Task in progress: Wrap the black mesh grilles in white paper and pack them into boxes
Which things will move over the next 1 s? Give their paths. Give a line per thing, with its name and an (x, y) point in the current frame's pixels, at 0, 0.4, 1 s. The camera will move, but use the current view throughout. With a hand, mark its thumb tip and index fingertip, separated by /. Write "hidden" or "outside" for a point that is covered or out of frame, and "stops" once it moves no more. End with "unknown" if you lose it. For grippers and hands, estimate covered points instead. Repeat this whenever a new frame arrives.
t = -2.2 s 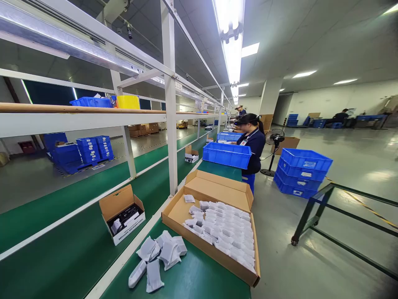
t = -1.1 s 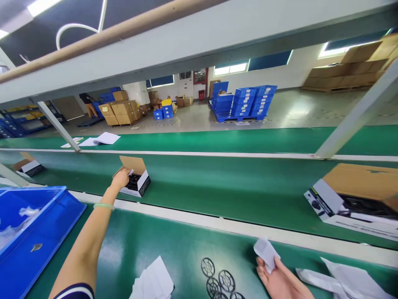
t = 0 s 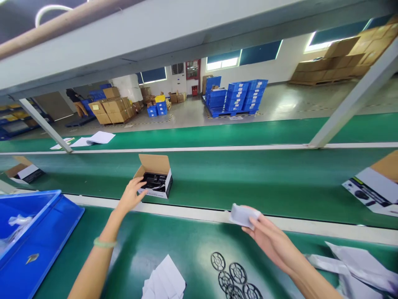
white wrapped packet: (244, 216) (155, 176) (166, 183)
left hand: (147, 191)/(147, 184) (138, 222)/(141, 215) (145, 229)/(150, 220)
right hand: (248, 217)/(241, 210) (157, 176)/(158, 171) (177, 186)/(173, 183)

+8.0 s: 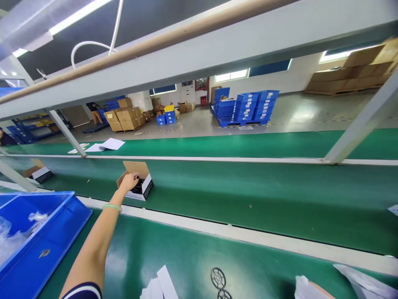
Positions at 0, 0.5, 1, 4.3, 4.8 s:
white paper card: (136, 177) (154, 178) hidden hidden hidden
left hand: (136, 179)/(139, 178) (148, 182)/(149, 182) (150, 197)/(151, 190) unknown

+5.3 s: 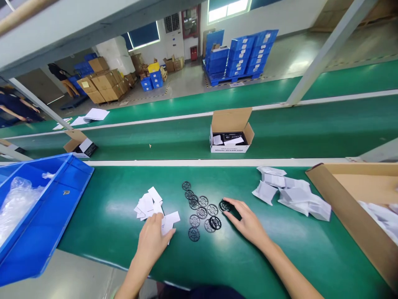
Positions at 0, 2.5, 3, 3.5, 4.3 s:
white wrapped packet: hidden hidden hidden (163, 151) (131, 148)
left hand: (170, 229)/(165, 221) (109, 140)/(109, 140) (121, 147)/(123, 144) (118, 165)/(122, 164) (124, 170)/(129, 169)

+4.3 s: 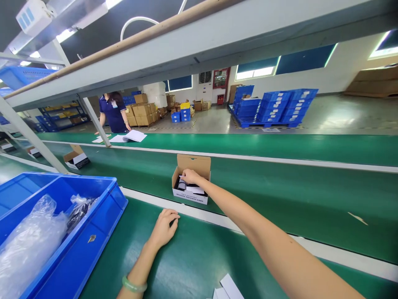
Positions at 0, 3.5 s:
white wrapped packet: (182, 184) outside
left hand: (176, 219)/(181, 219) outside

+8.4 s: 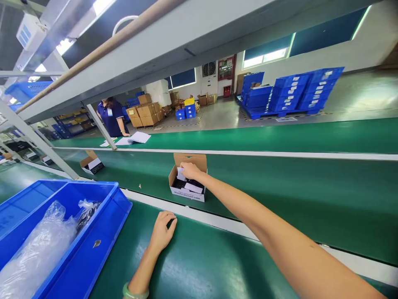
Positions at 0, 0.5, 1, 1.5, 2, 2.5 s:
white wrapped packet: (182, 174) (192, 184) (221, 187) stops
left hand: (175, 219)/(178, 220) (176, 220)/(178, 219) outside outside unknown
right hand: (183, 172)/(181, 170) (199, 183)/(197, 183) outside outside outside outside

